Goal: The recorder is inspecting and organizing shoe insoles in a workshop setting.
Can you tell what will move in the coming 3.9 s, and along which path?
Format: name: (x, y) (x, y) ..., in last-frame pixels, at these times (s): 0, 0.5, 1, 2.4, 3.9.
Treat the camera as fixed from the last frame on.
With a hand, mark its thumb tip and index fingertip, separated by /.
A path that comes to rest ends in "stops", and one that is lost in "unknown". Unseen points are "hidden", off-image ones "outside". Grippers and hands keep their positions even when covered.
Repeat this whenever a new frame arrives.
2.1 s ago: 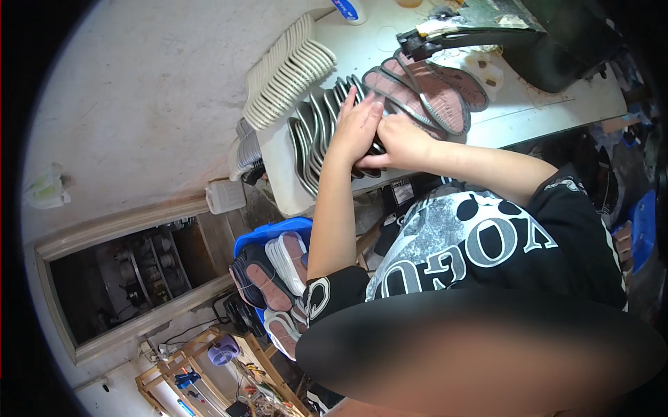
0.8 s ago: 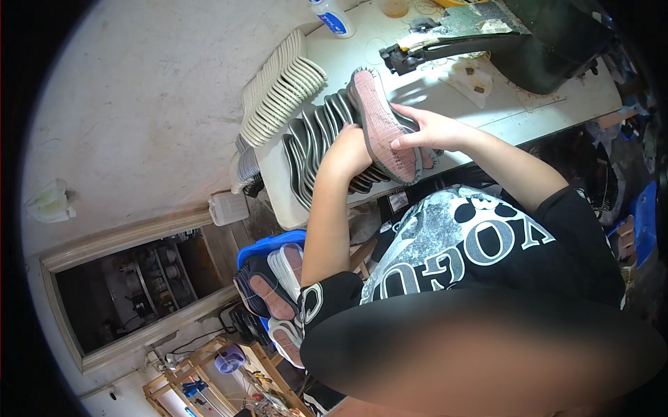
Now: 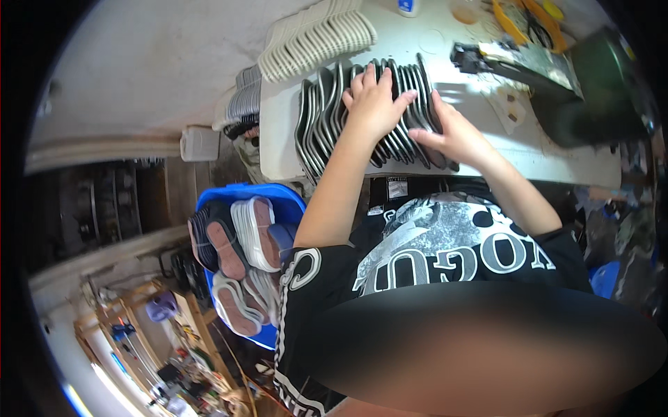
stack of dark gray-edged insoles: (365, 117) (385, 114) (382, 116) (367, 132) (376, 122)
left hand: (405, 93)/(377, 69) (356, 91)/(331, 98) (351, 90)/(327, 107) (342, 164)/(272, 124) (323, 124)/(310, 118)
right hand: (415, 137)/(434, 94) (411, 103)/(439, 81) (400, 90)/(436, 79) (410, 141)/(411, 113) (393, 94)/(422, 86)

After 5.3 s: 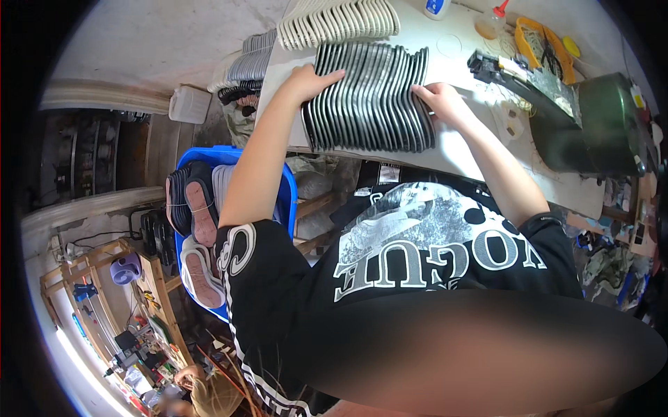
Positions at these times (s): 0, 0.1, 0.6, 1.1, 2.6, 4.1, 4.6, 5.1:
stack of dark gray-edged insoles: (369, 98) (369, 102) (394, 125) (410, 135) (398, 148) (386, 147) (370, 153) (361, 126)
thin pale rubber band: hidden hidden hidden hidden (416, 79) (402, 120) (384, 144) (361, 119)
left hand: (345, 73)/(320, 79) (340, 78)/(310, 80) (386, 97)/(372, 69) (409, 117)/(394, 87) (410, 82)/(414, 72) (369, 90)/(355, 98) (339, 120)/(319, 123) (305, 105)/(303, 121)
right hand: (413, 88)/(422, 103) (412, 93)/(429, 120) (408, 155)/(391, 173) (448, 144)/(448, 136) (433, 77)/(422, 70) (437, 153)/(440, 117) (432, 181)/(446, 143) (411, 131)/(413, 122)

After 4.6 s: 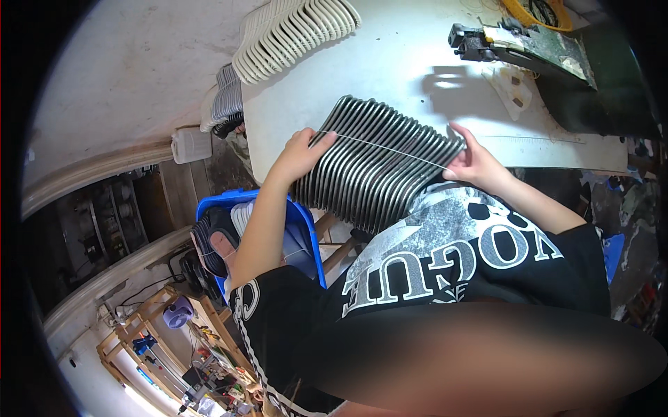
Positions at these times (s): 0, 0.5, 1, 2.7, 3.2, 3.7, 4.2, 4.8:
stack of dark gray-edged insoles: (374, 162) (357, 135) (361, 143) (237, 74) stops
banded bundle of gray-edged insoles: hidden hidden hidden (297, 279) (319, 268) (313, 277) (328, 269) (326, 279)
thin pale rubber band: (386, 148) (355, 127) (353, 143) hidden hidden hidden hidden hidden
left hand: (332, 136)/(315, 140) (293, 131)/(299, 143) (298, 144)/(297, 142) (237, 202)/(225, 183) (305, 286)/(317, 283) (305, 294)/(312, 287) (318, 288)/(328, 278) (318, 290)/(324, 281)
right hand: (444, 177)/(452, 128) (410, 129)/(411, 113) (401, 131)/(408, 107) (343, 100)/(333, 45) (322, 243)/(309, 224) (315, 267)/(287, 243) (346, 253)/(303, 237) (331, 269)/(309, 237)

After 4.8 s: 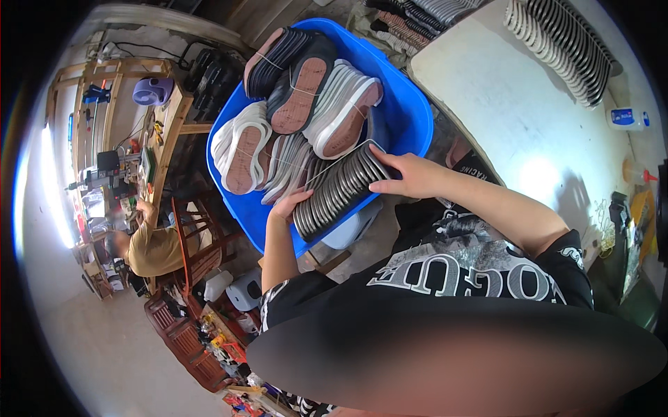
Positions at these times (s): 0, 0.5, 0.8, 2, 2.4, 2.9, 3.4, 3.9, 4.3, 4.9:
banded bundle of gray-edged insoles: (342, 191) (350, 187) (389, 139) (581, 83) (588, 30) stops
bundle of black insoles with pink centers: (274, 59) (274, 59) (274, 59) (274, 59) (274, 59) (274, 59) (278, 59) (267, 56) (291, 68) (302, 48)
thin pale rubber band: (272, 62) (272, 62) (272, 62) (272, 62) (272, 62) (272, 62) (270, 65) (278, 67) (286, 69) (385, 83)
left hand: (311, 190)/(319, 187) (309, 221)/(315, 182) (327, 163)/(329, 140) (520, 29)/(511, 10) (524, 15)/outside (224, 149)/(217, 150) (266, 57)/(254, 63) (314, 57)/(301, 56) (293, 64)/(278, 54) (298, 75)/(284, 39)
right hand: (375, 192)/(376, 145) (375, 173)/(386, 162) (436, 149)/(421, 125) (599, 139)/(614, 128) (601, 63)/(624, 72) (439, 160)/(430, 115) (447, 176)/(441, 140) (453, 169)/(450, 148) (453, 180)/(450, 162) (490, 193)/(483, 173)

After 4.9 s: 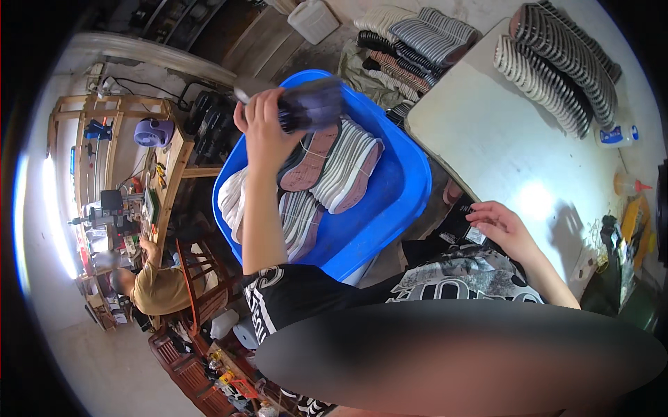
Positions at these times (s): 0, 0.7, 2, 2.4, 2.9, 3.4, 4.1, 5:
bundle of black insoles with pink centers: (303, 106) (544, 198) (516, 160) (528, 173) (535, 171) (523, 178) (574, 211) (574, 211)
single pink insole with dark border: hidden hidden (506, 146) (518, 162) (515, 165) (531, 179) (581, 217) (593, 231)
thin pale rubber band: (378, 138) (540, 195) (535, 248) (550, 224) (568, 188) (568, 188) hidden hidden
left hand: (300, 131)/(286, 97) (506, 192)/(531, 170) (500, 130)/(504, 127) (517, 157)/(519, 150) (503, 185)/(516, 166) (491, 140)/(490, 123) (556, 160)/(554, 148) (604, 222)/(606, 209)
right hand: (480, 229)/(473, 210) (536, 250)/(544, 196) (535, 246)/(537, 246) (531, 202)/(542, 184) (521, 208)/(538, 198) (537, 208)/(541, 204) (574, 261)/(574, 261) (590, 245)/(576, 249)

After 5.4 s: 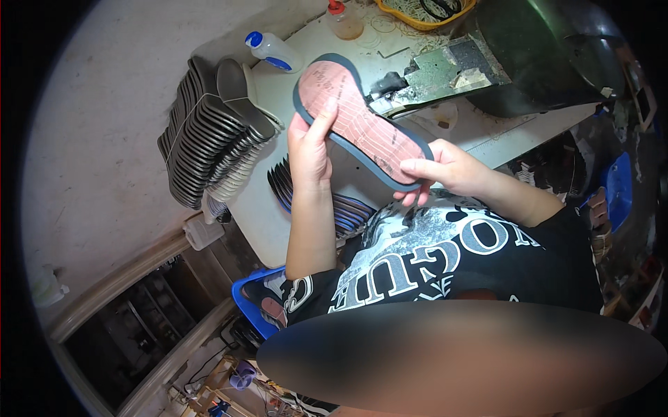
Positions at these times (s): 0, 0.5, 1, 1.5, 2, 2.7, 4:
single pink insole with dark border: (360, 125) (371, 117) (361, 113) (350, 122) (335, 156) (376, 129) (357, 123)
left hand: (330, 101)/(326, 88) (347, 84)/(345, 76) (366, 115)/(361, 87) (361, 109)/(341, 115) (350, 101)/(340, 118) (351, 80)/(329, 112) (354, 114)/(339, 103)
right hand: (405, 167)/(396, 182) (402, 165)/(392, 175) (377, 127)/(364, 141) (381, 110)/(370, 139) (362, 98)/(359, 116) (392, 155)/(384, 151) (387, 123)/(369, 136)

